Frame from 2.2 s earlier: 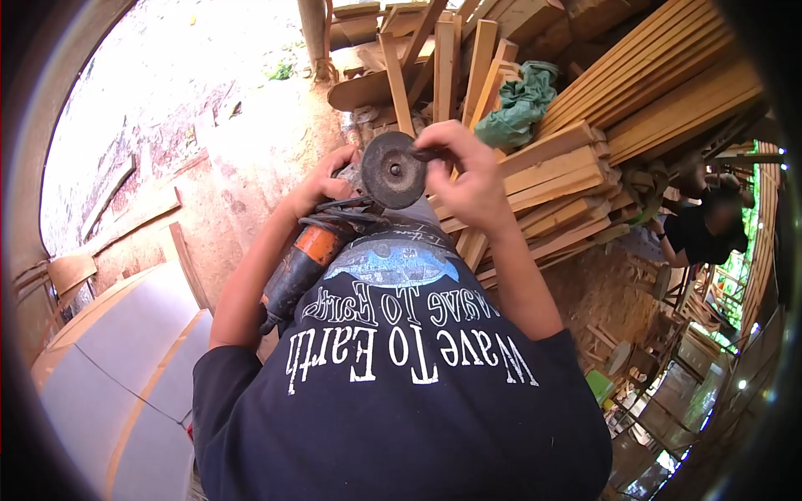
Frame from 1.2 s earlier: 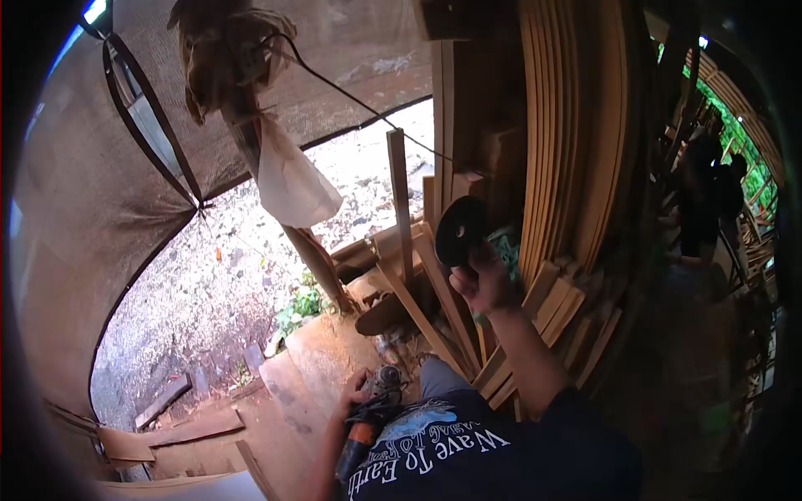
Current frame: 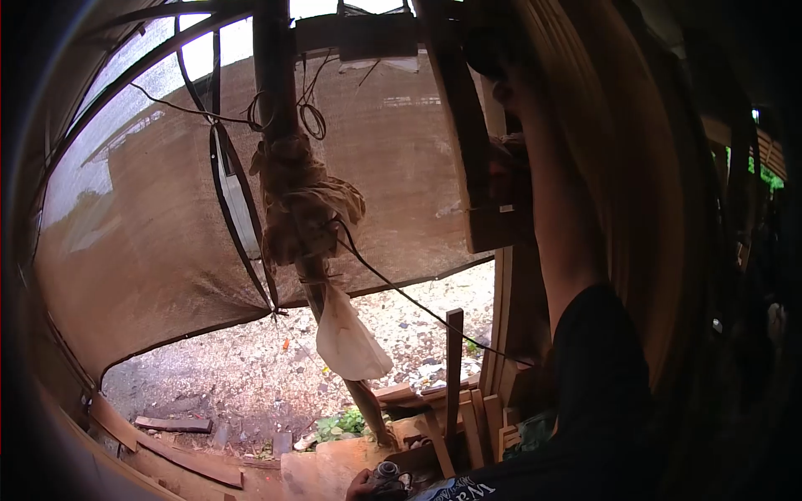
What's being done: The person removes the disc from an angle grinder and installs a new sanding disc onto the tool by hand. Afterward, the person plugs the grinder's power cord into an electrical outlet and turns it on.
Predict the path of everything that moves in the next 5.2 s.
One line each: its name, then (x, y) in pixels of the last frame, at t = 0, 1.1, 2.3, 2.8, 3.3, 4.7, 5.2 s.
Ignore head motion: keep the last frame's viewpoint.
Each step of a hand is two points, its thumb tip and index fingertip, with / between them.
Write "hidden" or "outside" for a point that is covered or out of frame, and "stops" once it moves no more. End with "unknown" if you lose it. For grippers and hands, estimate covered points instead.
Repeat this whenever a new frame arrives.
orange and black angle grinder: (383, 486) (392, 486) (391, 489) outside outside outside outside
dark disc with metal center ring: hidden hidden hidden (404, 436) (414, 449) hidden hidden
tan sanding disc with yellow label: hidden hidden hidden (389, 456) hidden (403, 476) (409, 478)
left hand: (378, 478)/(379, 470) (388, 475)/(388, 468) (384, 482)/(385, 474) (388, 469)/(393, 458) (387, 467)/(392, 470) (398, 472)/(399, 468) (404, 472)/(409, 467)
right hand: (491, 67)/(492, 55) (491, 53)/(490, 56) (509, 60)/(496, 55) (395, 419)/(396, 425) (405, 434)/(404, 440) (499, 47)/(497, 53) (524, 118)/(517, 135)

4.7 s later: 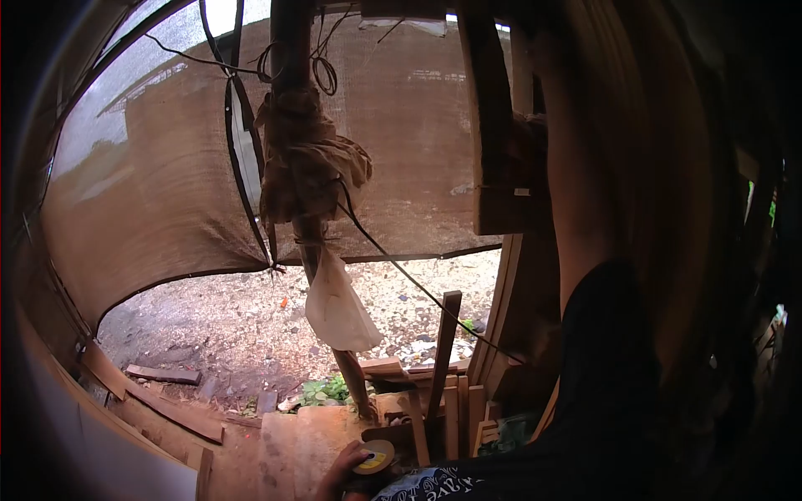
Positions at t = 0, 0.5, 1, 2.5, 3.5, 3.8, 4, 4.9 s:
orange and black angle grinder: (360, 488) (355, 499) (336, 493) outside stops
tan sanding disc with yellow label: (372, 457) (377, 460) (376, 465) (339, 497) stops
black power cord with white plug: hidden hidden (349, 484) outside stops
left hand: (366, 452)/(369, 449) (373, 454)/(380, 449) (373, 455)/(378, 453) outside/(341, 497) stops
right hand: (534, 23)/(531, 29) (553, 94)/(543, 113) (394, 459)/(399, 465) outside outside/(343, 492) (344, 500)/(339, 492) stops

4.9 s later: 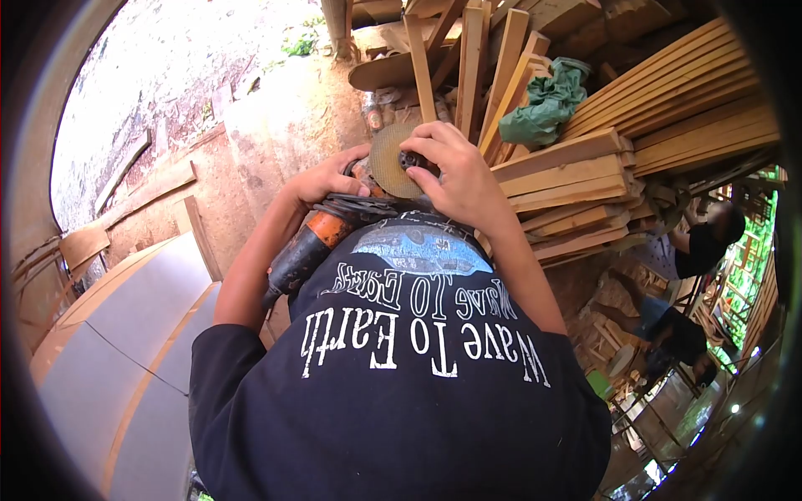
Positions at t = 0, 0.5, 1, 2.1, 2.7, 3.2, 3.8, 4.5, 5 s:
orange and black angle grinder: (325, 227) (321, 225) (321, 225) (319, 225) (320, 226) (316, 224) (411, 202) (526, 325) (536, 343)
tan sanding disc with yellow label: (401, 159) (394, 156) (395, 155) (397, 154) (401, 154) (398, 160) (499, 202) (549, 344) (541, 374)
small metal lock nut: (407, 159) (405, 156) (402, 153) (401, 154) (402, 154) (392, 161) hidden hidden (534, 368)
black power cord with white plug: (351, 205) (347, 204) (345, 203) (345, 204) (347, 203) hidden hidden (529, 333) (533, 352)
left hand: (366, 194)/(387, 155) (364, 190)/(385, 151) (362, 188)/(383, 151) (357, 188)/(381, 149) (358, 189)/(384, 149) (349, 189)/(366, 153) (455, 200)/(474, 189) (539, 341)/(535, 333) (541, 362)/(533, 356)
right hand: (418, 170)/(412, 149) (415, 168)/(401, 152) (412, 166)/(408, 143) (410, 168)/(413, 147) (450, 155)/(434, 150) (438, 173)/(433, 166) (510, 229)/(523, 224) (549, 354)/(551, 357) (540, 382)/(553, 384)

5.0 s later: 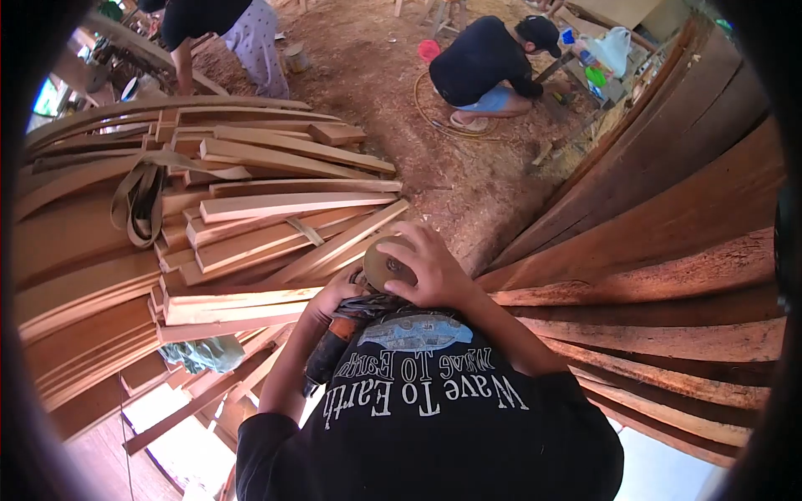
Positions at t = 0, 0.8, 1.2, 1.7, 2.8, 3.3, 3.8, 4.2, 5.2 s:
orange and black angle grinder: (341, 327) (333, 230) (327, 184) (367, 98) outside outside outside outside outside
tan sanding disc with yellow label: (390, 264) (357, 178) (357, 138) (379, 70) outside outside outside outside outside
small metal lock nut: (393, 264) hidden hidden (379, 70) outside outside outside outside outside
black power cord with white plug: (361, 307) (348, 208) (341, 167) (374, 88) outside outside outside outside outside
left hand: (366, 292)/(382, 263) (347, 194)/(356, 181) (345, 150)/(350, 139) (371, 75)/(371, 81) outside outside outside outside outside
right hand: (393, 283)/(387, 251) (318, 168)/(339, 167) (326, 111)/(341, 123) (375, 51)/(380, 63) outside outside outside outside outside

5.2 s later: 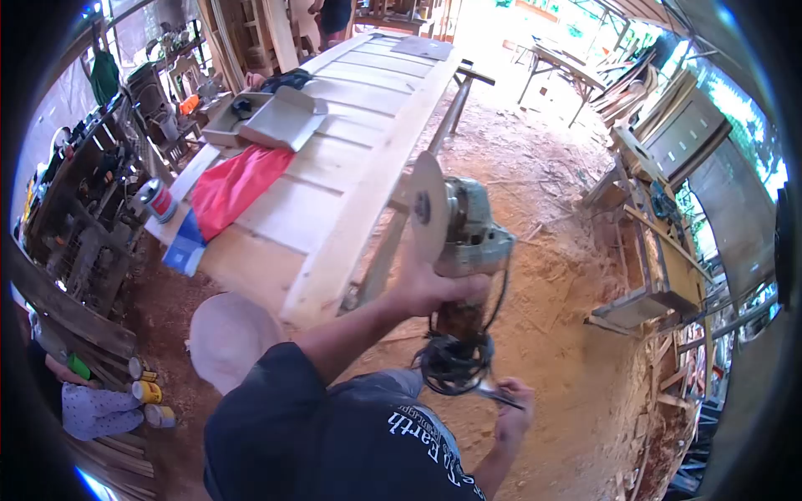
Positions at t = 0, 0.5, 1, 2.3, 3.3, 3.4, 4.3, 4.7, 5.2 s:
orange and black angle grinder: (464, 294) (513, 109) (534, 76) (583, 60) (626, 102) (622, 100) (619, 83) (618, 81) (618, 107)
tan sanding disc with yellow label: (426, 207) (476, 63) (529, 46) (580, 38) (641, 103) (636, 102) (627, 69) (625, 61) hidden
small metal lock nut: (422, 207) hidden hidden hidden (641, 103) (637, 103) (627, 69) (625, 60) hidden
black power cord with white plug: (456, 366) (541, 238) (544, 173) (596, 88) (599, 111) (596, 98) (595, 114) (594, 111) (597, 93)
left hand: (485, 284)/(476, 226) (499, 76)/(505, 80) (534, 53)/(520, 47) (584, 52)/(578, 43) (571, 109)/(568, 109) (589, 105)/(586, 105) (566, 129)/(564, 129) (566, 113)/(563, 114) (566, 69)/(565, 71)
right hand: (525, 390)/(509, 384) (647, 369)/(640, 353) (640, 299)/(638, 306) (596, 96)/(593, 98) (624, 99)/(629, 106) (619, 97)/(624, 104) (617, 77)/(625, 82) (620, 78)/(625, 80) (626, 108)/(624, 102)

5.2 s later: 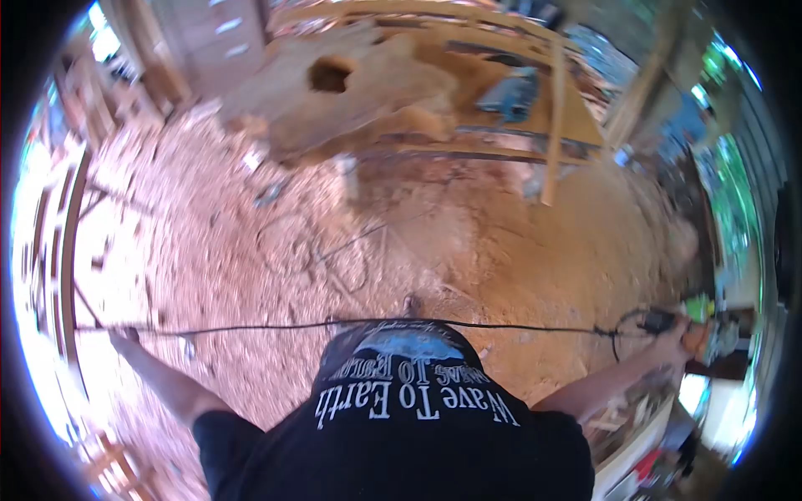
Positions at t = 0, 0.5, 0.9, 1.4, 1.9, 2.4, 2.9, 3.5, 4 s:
orange and black angle grinder: (679, 333) (618, 292) (514, 264) (427, 278) (419, 292) (382, 272) (391, 280) (390, 290) (384, 299)
tan sanding disc with yellow label: hidden hidden hidden hidden hidden (394, 250) (408, 264) (410, 271) hidden
black power cord with white plug: (376, 321) (270, 339) (204, 343) (170, 390) (191, 244) (266, 172) (307, 194) (312, 209) (306, 203)
left hand: (109, 325)/(114, 324) (59, 362)/(63, 357) unknown
right hand: (687, 317)/(696, 331) (616, 287)/(621, 285) (513, 249)/(518, 248) (427, 260)/(435, 260) (418, 277)/(423, 276) (377, 264)/(378, 270) (393, 274)/(391, 276) (397, 284)/(397, 284) (389, 294)/(393, 297)

